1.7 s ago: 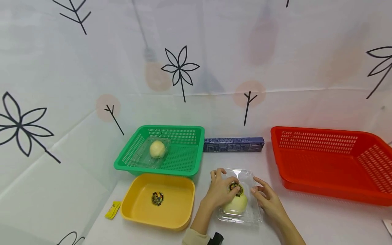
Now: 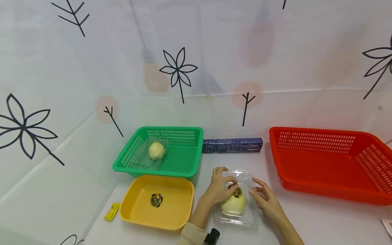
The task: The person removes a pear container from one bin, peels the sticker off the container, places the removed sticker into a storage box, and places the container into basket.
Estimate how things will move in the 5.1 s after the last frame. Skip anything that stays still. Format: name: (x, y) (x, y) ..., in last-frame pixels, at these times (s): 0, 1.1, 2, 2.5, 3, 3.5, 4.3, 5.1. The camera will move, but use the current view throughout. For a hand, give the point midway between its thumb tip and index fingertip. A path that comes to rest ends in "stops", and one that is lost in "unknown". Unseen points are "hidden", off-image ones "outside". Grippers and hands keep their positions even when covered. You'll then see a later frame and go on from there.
left hand: (243, 187) (226, 173) stops
right hand: (257, 185) (244, 187) (244, 187) (237, 186) (238, 187) stops

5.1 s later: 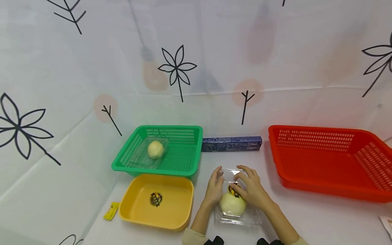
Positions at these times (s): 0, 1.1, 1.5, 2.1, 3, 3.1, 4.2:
left hand: (228, 172) (227, 173) (234, 176) (240, 184) stops
right hand: (239, 187) (237, 190) (238, 183) (243, 175) (251, 171) stops

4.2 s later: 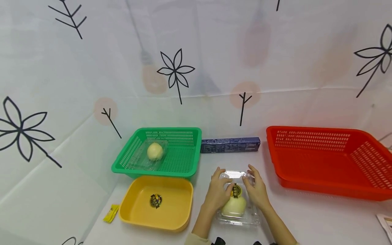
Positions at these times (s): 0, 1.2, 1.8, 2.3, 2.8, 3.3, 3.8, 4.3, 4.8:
right hand: (252, 171) (251, 172) (251, 172) (251, 172) (250, 172) (247, 186) (245, 191) stops

